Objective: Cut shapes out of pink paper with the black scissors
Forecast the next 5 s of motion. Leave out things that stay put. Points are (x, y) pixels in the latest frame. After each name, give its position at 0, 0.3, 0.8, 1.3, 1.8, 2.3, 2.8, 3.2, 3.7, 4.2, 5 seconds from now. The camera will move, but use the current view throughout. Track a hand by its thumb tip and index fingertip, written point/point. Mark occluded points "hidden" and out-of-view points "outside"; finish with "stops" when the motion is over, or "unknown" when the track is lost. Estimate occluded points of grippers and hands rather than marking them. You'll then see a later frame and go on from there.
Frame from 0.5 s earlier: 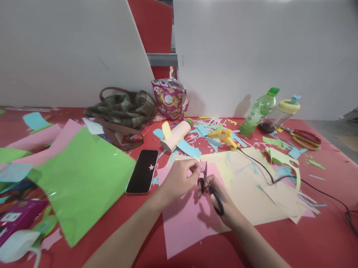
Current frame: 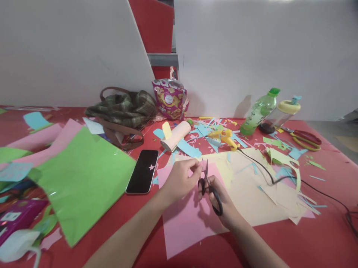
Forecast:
black-handled scissors: (208, 186) (207, 185) (208, 186) (208, 187) (208, 187) (208, 185) (211, 183) (223, 175) (221, 176) (210, 180) (205, 188)
small pink paper piece: (202, 166) (202, 165) (202, 166) (202, 167) (203, 167) (203, 169) (199, 167) (209, 180) (208, 182) (199, 167) (198, 168)
left hand: (201, 167)/(198, 178) (200, 167)/(197, 178) (201, 168)/(197, 180) (200, 169)/(197, 181) (200, 169)/(198, 181) (203, 169)/(200, 181) (199, 166)/(197, 176) (207, 180)/(202, 191) (209, 183)/(205, 194) (199, 168)/(195, 178) (197, 168)/(194, 178)
right hand: (211, 193)/(208, 191) (209, 193)/(209, 193) (211, 195)/(209, 193) (211, 194)/(209, 193) (211, 194)/(209, 193) (211, 192)/(208, 191) (210, 189)/(212, 187) (212, 182)/(222, 179) (210, 182)/(219, 180) (208, 185)/(214, 184) (209, 197)/(208, 193)

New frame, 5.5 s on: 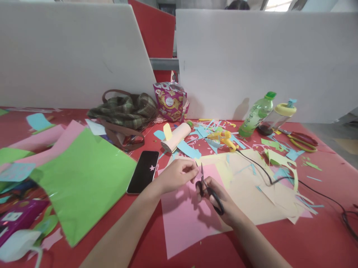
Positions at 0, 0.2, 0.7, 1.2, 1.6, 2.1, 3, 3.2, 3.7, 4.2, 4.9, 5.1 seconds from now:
black-handled scissors: (205, 188) (205, 187) (205, 187) (207, 187) (209, 186) (210, 186) (209, 186) (208, 186) (215, 178) (214, 182) (223, 178) (223, 178)
small pink paper piece: (199, 170) (200, 170) (199, 170) (203, 173) (205, 172) (207, 171) (207, 171) (206, 171) (204, 177) (204, 189) (208, 182) (209, 182)
left hand: (199, 170)/(194, 182) (199, 170)/(194, 182) (199, 171)/(195, 183) (202, 171)/(198, 182) (205, 170)/(201, 182) (207, 170)/(204, 184) (206, 169)/(201, 182) (206, 169)/(199, 181) (202, 176)/(194, 182) (203, 194)/(194, 199) (209, 187)/(201, 194) (211, 183)/(206, 194)
right hand: (209, 197)/(207, 193) (210, 196)/(208, 193) (210, 195)/(208, 195) (211, 192)/(208, 193) (212, 191)/(209, 192) (212, 191)/(209, 191) (208, 190)/(209, 192) (208, 190)/(209, 192) (211, 183)/(215, 183) (205, 193)/(214, 183) (212, 183)/(224, 178) (211, 183)/(223, 178)

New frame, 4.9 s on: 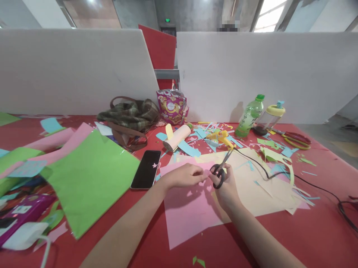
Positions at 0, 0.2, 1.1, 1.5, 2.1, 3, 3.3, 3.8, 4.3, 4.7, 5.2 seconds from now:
black-handled scissors: (220, 169) (221, 169) (219, 170) (202, 179) stops
small pink paper piece: (207, 173) (208, 174) (207, 174) (191, 158) (197, 162) stops
left hand: (208, 176)/(200, 184) (210, 173)/(206, 184) (207, 176)/(199, 184) (190, 158)/(186, 166) (195, 163)/(188, 170) (193, 163)/(187, 170) (193, 163)/(188, 171) (192, 164)/(185, 171) (192, 164)/(186, 173) (194, 165)/(187, 174) (196, 164)/(189, 173)
right hand: (210, 174)/(221, 170) (210, 174)/(221, 169) (209, 175)/(219, 170) (206, 187)/(205, 183) stops

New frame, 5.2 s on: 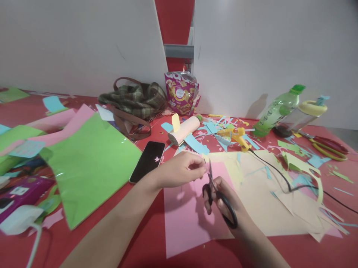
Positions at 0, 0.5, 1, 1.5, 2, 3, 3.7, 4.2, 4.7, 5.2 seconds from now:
black-handled scissors: (214, 189) (218, 187) (221, 185) (223, 185) (224, 185) (236, 178) (234, 180) (233, 179) (214, 191) (214, 192)
small pink paper piece: (207, 167) (213, 167) (217, 167) (219, 167) (219, 167) (219, 182) (218, 184) (217, 179) (205, 162) (206, 167)
left hand: (207, 169)/(198, 179) (213, 168)/(206, 181) (218, 168)/(212, 181) (219, 169)/(215, 184) (222, 167)/(217, 185) (219, 184)/(209, 194) (215, 183)/(208, 192) (216, 179)/(208, 189) (204, 164)/(197, 173) (204, 170)/(198, 179)
right hand: (219, 200)/(217, 196) (228, 198)/(221, 195) (229, 194)/(220, 191) (227, 191)/(219, 191) (225, 191)/(222, 193) (223, 185)/(233, 181) (218, 186)/(231, 182) (218, 186)/(229, 183) (220, 207)/(215, 196) (222, 208)/(217, 197)

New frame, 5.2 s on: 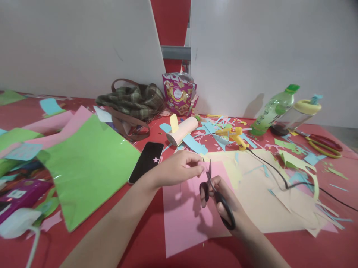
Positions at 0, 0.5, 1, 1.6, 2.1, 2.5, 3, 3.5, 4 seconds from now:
black-handled scissors: (212, 190) (210, 190) (209, 191) (225, 179) (227, 178) (228, 179) (214, 184) (211, 187) (210, 187)
small pink paper piece: (204, 166) (202, 165) (201, 165) (208, 186) (211, 185) (212, 183) (201, 159) (203, 163) (203, 164)
left hand: (202, 169)/(195, 178) (201, 169)/(193, 179) (199, 168)/(190, 177) (208, 188)/(194, 193) (207, 188)/(199, 194) (209, 185)/(202, 193) (199, 160)/(193, 169) (199, 165)/(193, 172) (200, 167)/(190, 173)
right hand: (219, 205)/(214, 195) (219, 207)/(213, 197) (217, 206)/(212, 196) (212, 188)/(223, 183) (214, 188)/(226, 183) (215, 186)/(228, 181) (215, 191)/(217, 188) (216, 199)/(213, 193) (215, 198)/(213, 195)

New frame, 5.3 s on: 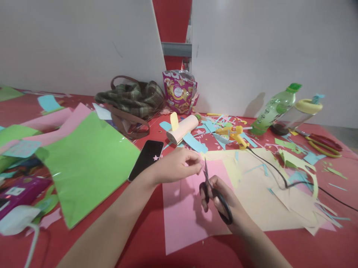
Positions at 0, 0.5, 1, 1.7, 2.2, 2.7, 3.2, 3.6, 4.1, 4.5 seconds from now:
black-handled scissors: (210, 188) (210, 189) (215, 185) (220, 182) stops
small pink paper piece: (202, 164) (201, 164) (210, 164) (216, 162) (217, 163) (216, 162) (218, 163) stops
left hand: (200, 167)/(196, 177) (199, 167)/(195, 177) (208, 166)/(204, 176) (214, 165)/(215, 176) (215, 168)/(214, 178) (214, 166)/(214, 175) (219, 165)/(215, 178) (217, 167)/(213, 181) stops
right hand: (215, 198)/(214, 195) (213, 197)/(213, 195) (224, 197)/(217, 194) (226, 188)/(219, 189) (227, 190)/(218, 190) (227, 189)/(221, 191) (227, 189)/(220, 188) (228, 189)/(220, 188) (224, 191)/(218, 188) (223, 190)/(218, 188)

